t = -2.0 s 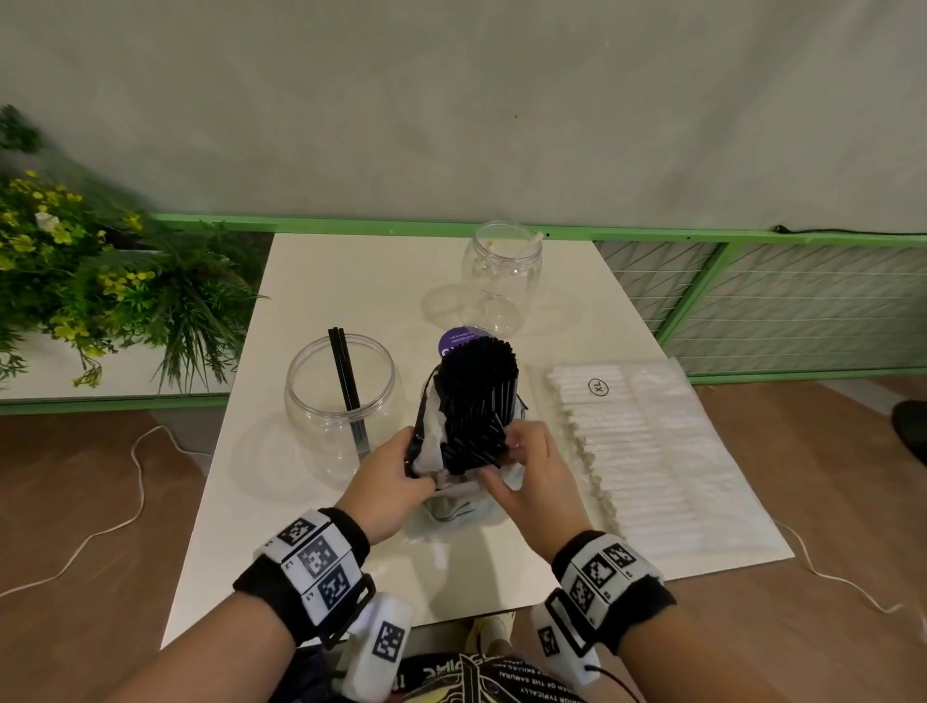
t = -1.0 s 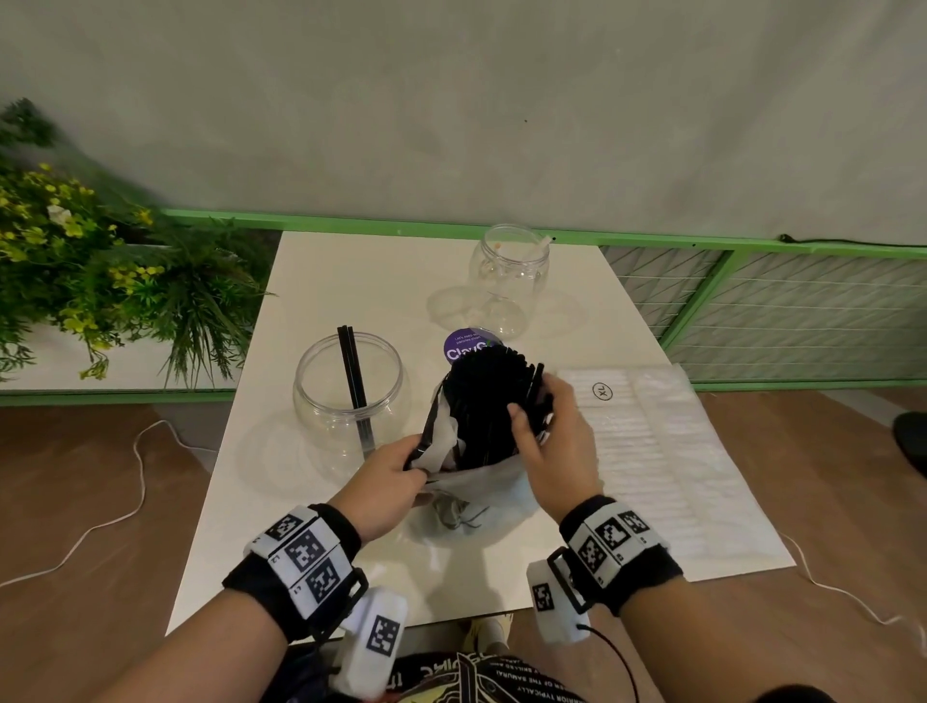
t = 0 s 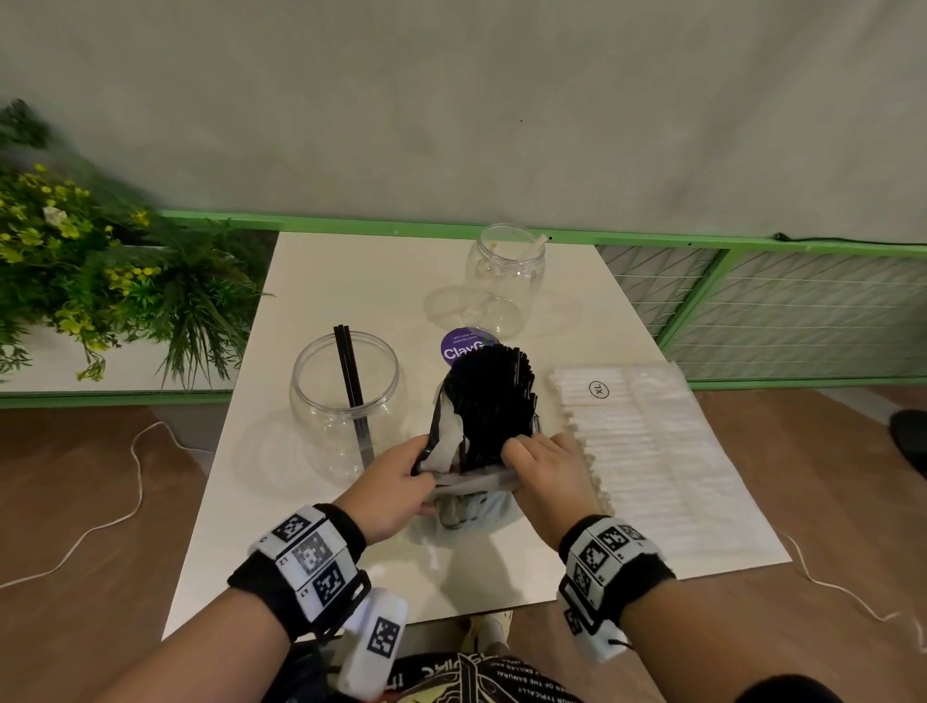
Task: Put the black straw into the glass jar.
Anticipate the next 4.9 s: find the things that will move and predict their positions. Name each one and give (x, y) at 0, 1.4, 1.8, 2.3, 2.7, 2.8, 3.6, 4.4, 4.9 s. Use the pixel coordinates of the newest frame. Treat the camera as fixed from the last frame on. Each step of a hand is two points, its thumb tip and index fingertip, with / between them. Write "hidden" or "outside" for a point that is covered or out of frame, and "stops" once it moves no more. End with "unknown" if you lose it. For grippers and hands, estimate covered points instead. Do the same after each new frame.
plastic bag of black straws: (478, 438) (481, 442) (481, 439) (478, 444) (482, 448) (485, 443) (498, 444) (495, 444) (498, 456)
left hand: (434, 473)/(463, 450) (425, 483)/(462, 456) (424, 484)/(465, 461) (426, 493)/(453, 482) (431, 496)/(462, 481) (437, 492)/(465, 468) (460, 455)/(461, 385) (433, 471)/(447, 466) (487, 511)/(460, 423)
right hand: (527, 483)/(513, 467) (519, 428)/(529, 406) (466, 458)/(466, 453) (495, 442)/(555, 377) (467, 497)/(519, 416) (470, 488)/(520, 416) (494, 483)/(530, 413) (497, 470)/(537, 397) (491, 500)/(509, 428)

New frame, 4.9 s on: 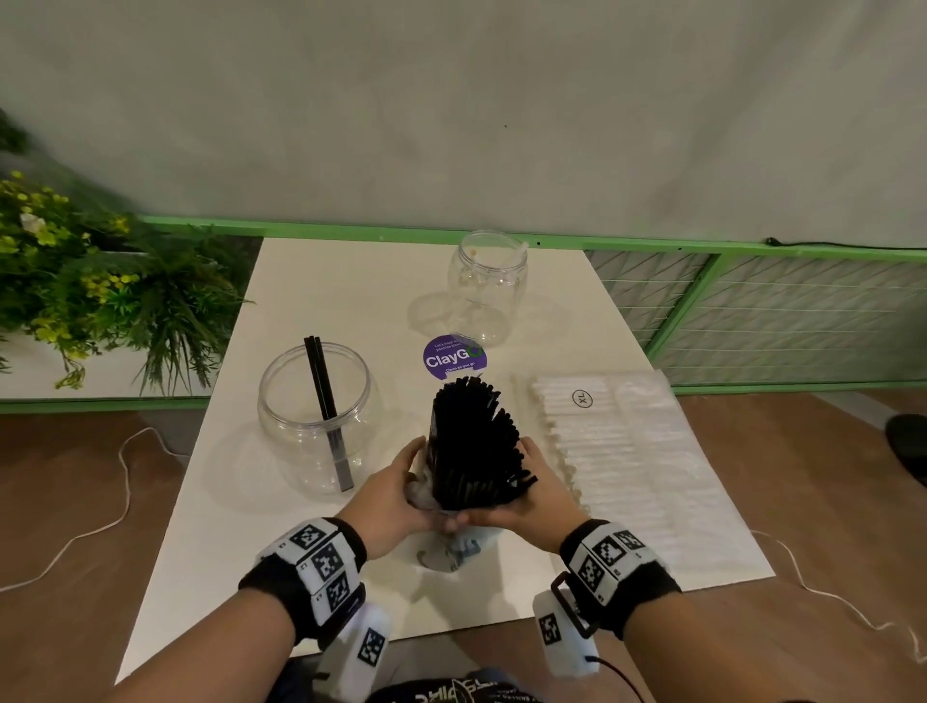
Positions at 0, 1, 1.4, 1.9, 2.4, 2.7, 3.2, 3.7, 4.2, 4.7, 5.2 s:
plastic bag of black straws: (469, 471) (214, 539) (193, 542) (216, 522) (241, 512) (249, 512) (257, 514) stops
bunch of black straws: hidden hidden hidden (280, 475) (287, 410) (275, 365) (317, 329) (317, 240) (332, 357) (306, 370) (282, 379)
left hand: (456, 528)/(433, 436) (218, 591)/(186, 550) (203, 585)/(181, 530) (208, 568)/(194, 504) (221, 553)/(206, 487) (221, 551)/(208, 493) (218, 549)/(212, 501) (218, 549)/(212, 505) stops
right hand: (460, 517)/(481, 442) (207, 576)/(221, 470) (197, 578)/(211, 501) (215, 535)/(259, 489) (237, 418)/(253, 425) (235, 326)/(248, 333) (291, 266)/(301, 265) (291, 198)/(310, 191) (299, 318)/(330, 321) (290, 324)/(289, 288) (287, 331)/(280, 331)

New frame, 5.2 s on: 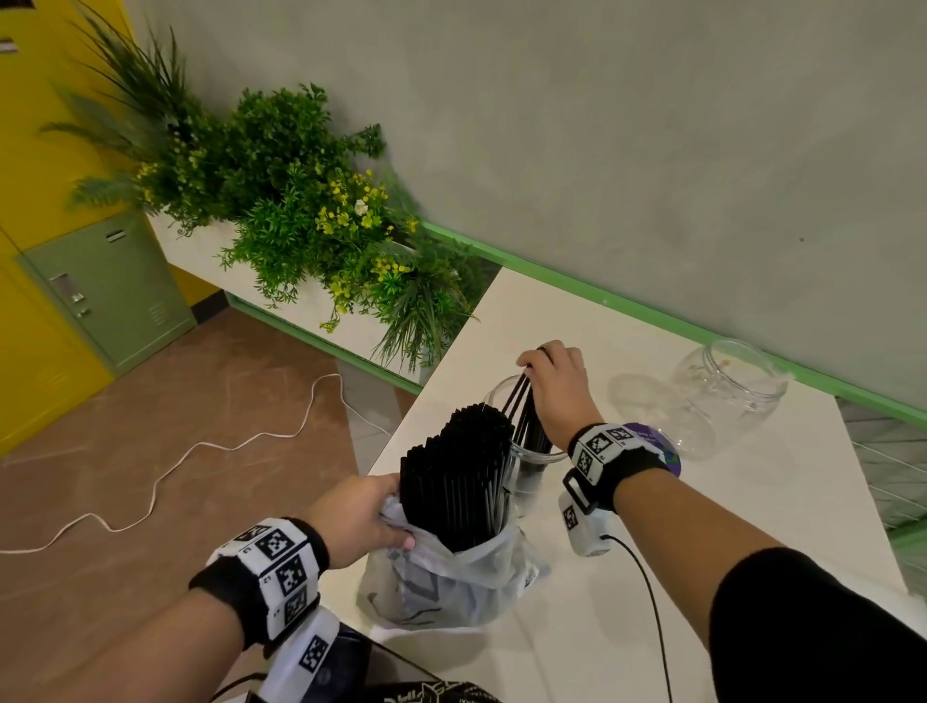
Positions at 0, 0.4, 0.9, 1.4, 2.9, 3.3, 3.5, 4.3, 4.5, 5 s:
plastic bag of black straws: (453, 522) (453, 525) (456, 509) (451, 518) (450, 506) stops
bunch of black straws: hidden hidden hidden hidden (550, 423) (563, 406) (557, 417) (592, 369) (593, 379) (565, 375)
left hand: (411, 539)/(418, 494) (410, 544)/(415, 506) (425, 535)/(426, 467) (429, 540)/(420, 489) (433, 518)/(430, 469) (437, 521)/(430, 470) (433, 516)/(428, 465) (433, 519)/(424, 469) (430, 519)/(420, 464) (432, 513)/(423, 458)
right hand: (531, 371)/(522, 367) (546, 471)/(548, 481) (517, 513)/(509, 488) (479, 571)/(502, 469) (544, 371)/(597, 298) (574, 347)/(612, 283) (566, 353)/(591, 296) (632, 316)/(674, 277) (635, 336)/(676, 305) (581, 327)/(604, 291)

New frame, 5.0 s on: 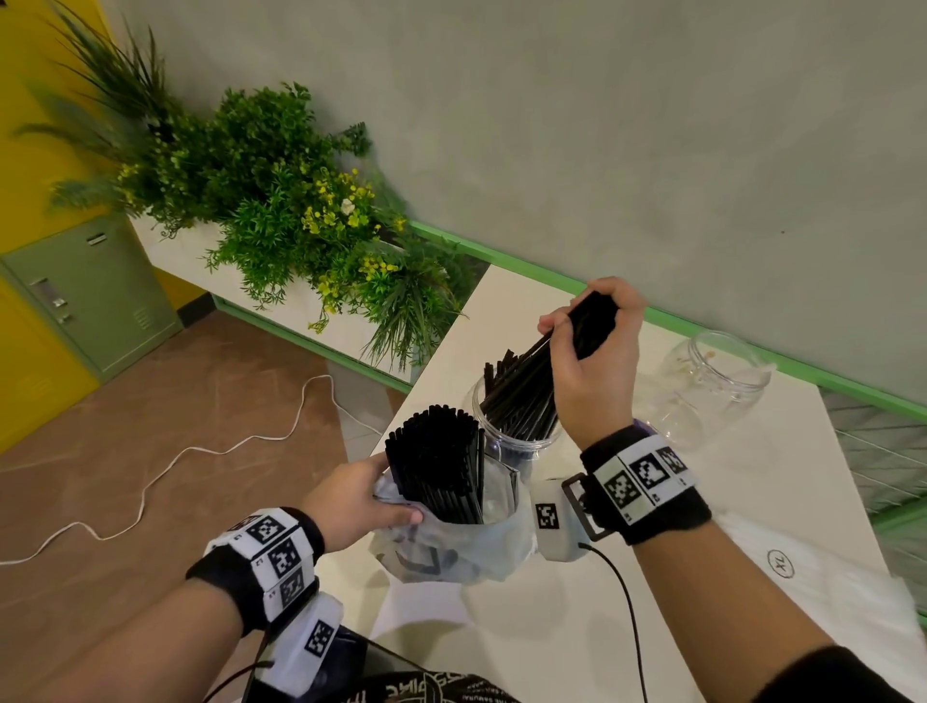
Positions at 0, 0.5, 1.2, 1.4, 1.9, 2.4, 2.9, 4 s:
bunch of black straws: (552, 368) (511, 396) (519, 400) stops
right hand: (566, 321)/(587, 284) (500, 365)/(506, 355) (535, 359)/(553, 331) (554, 358)/(548, 334) (522, 321)/(520, 310) (517, 432)/(526, 413) (563, 352)/(563, 329) (516, 343)/(524, 351)

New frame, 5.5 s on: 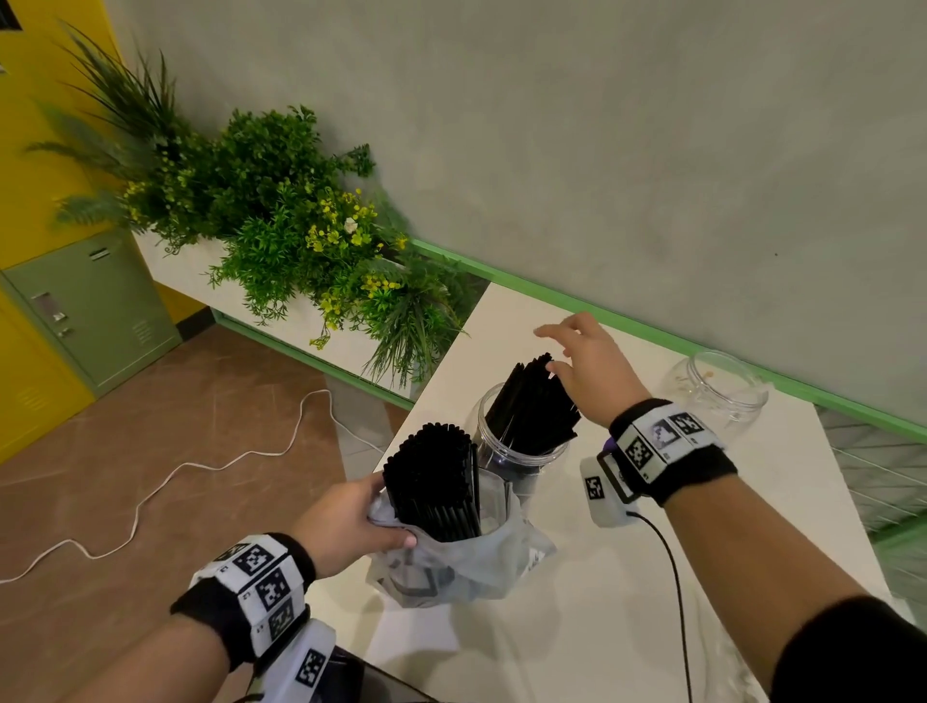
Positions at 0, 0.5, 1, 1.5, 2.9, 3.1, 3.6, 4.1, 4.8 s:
bunch of black straws: hidden hidden hidden (470, 495) (559, 371) (523, 396) (539, 397) (518, 416) (519, 416)
right hand: (552, 366)/(538, 339) (560, 430)/(553, 424) (519, 377)/(513, 344) (439, 525)/(457, 484) (553, 329)/(566, 323) (503, 377)/(514, 366) (483, 391)/(476, 383) (498, 380)/(501, 357) (505, 391)/(509, 366)

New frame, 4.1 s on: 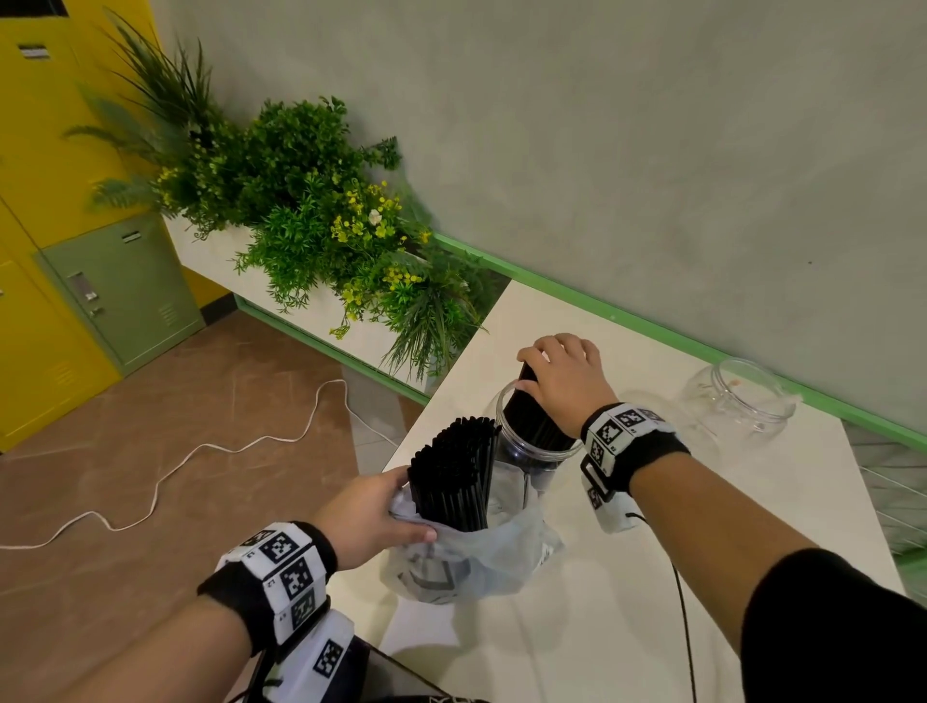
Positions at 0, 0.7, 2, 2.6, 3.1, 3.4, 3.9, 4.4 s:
bunch of black straws: (537, 415) (538, 415) (553, 403) (553, 403) hidden hidden hidden hidden
bunch of black straws: hidden hidden hidden (521, 489) (588, 436) (599, 421) (651, 362) (615, 370)
left hand: (435, 530)/(436, 476) (434, 533)/(435, 478) (432, 540)/(435, 495) (449, 536)/(449, 484) (451, 526)/(452, 481) (449, 524)/(451, 478) (446, 527)/(448, 485) (441, 526)/(441, 481)
right hand: (518, 377)/(522, 355) (525, 388)/(530, 364) (465, 505)/(499, 413) (479, 505)/(496, 489) (578, 388)/(617, 364) (608, 370)/(705, 304) (685, 313)/(795, 255) (641, 326)/(713, 287)

